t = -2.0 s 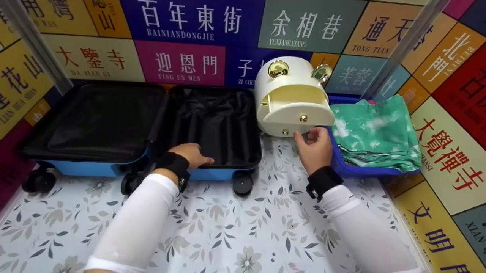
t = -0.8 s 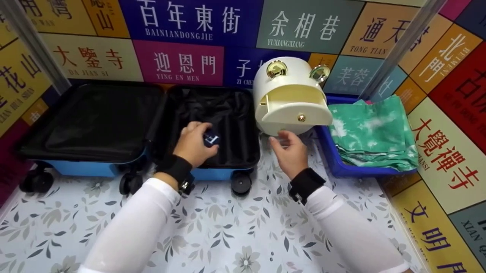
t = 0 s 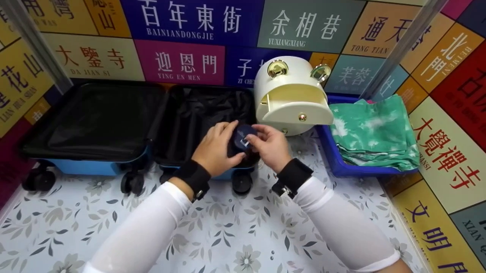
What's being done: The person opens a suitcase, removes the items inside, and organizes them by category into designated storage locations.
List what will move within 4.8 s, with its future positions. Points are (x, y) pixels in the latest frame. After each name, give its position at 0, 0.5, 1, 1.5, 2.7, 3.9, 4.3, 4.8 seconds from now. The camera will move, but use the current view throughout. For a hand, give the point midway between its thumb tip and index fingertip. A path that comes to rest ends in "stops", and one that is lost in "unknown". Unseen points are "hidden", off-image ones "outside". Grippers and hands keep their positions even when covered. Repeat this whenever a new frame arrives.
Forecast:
cream half-round drawer with gold knob: (298, 111) (298, 111) (298, 111) (298, 111) (298, 111) (296, 105) (294, 100) (293, 96)
round navy compact case: (245, 139) (296, 90) (308, 92) (303, 100) hidden hidden hidden hidden
left hand: (245, 133) (215, 130) unknown
right hand: (254, 128) (305, 82) (318, 83) (311, 92) (316, 97) (294, 117) (293, 112) (291, 108)

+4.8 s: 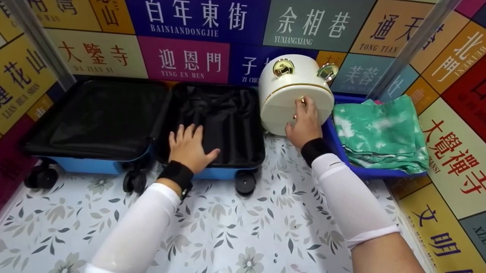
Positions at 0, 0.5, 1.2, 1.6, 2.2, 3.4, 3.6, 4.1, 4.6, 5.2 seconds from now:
cream rectangular drawer with gold knob: (284, 115) (284, 115) (284, 115) (293, 114) (294, 114) (295, 115) (295, 115) (295, 115) (296, 117) (299, 121)
right hand: (296, 108) (296, 108) (297, 115) (297, 114) (298, 114) (298, 114) (299, 114) (299, 114) (300, 116) (303, 123)

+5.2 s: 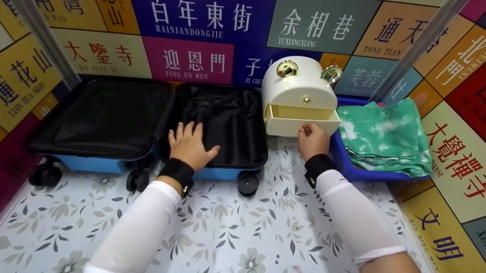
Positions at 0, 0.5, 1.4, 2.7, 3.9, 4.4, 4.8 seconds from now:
small dark bottle with white cap: hidden hidden hidden (242, 161) (255, 139) (296, 115) (303, 120)
right hand: (306, 125) (307, 128) (307, 136) (296, 140) (265, 131) (304, 111) (312, 116)

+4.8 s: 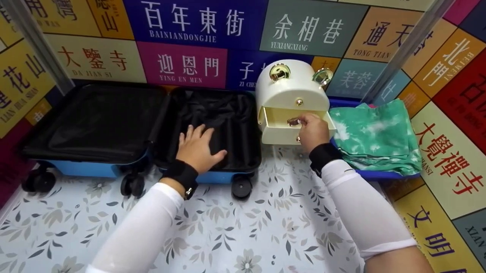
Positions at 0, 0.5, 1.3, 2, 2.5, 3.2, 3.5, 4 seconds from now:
cream rectangular drawer with gold knob: (296, 129) (296, 129) (296, 129) (298, 129) (296, 127) (295, 124) (295, 120) (292, 115)
right hand: (305, 118) (306, 121) (306, 119) (302, 136) (300, 134) (299, 131) (298, 126) (298, 117)

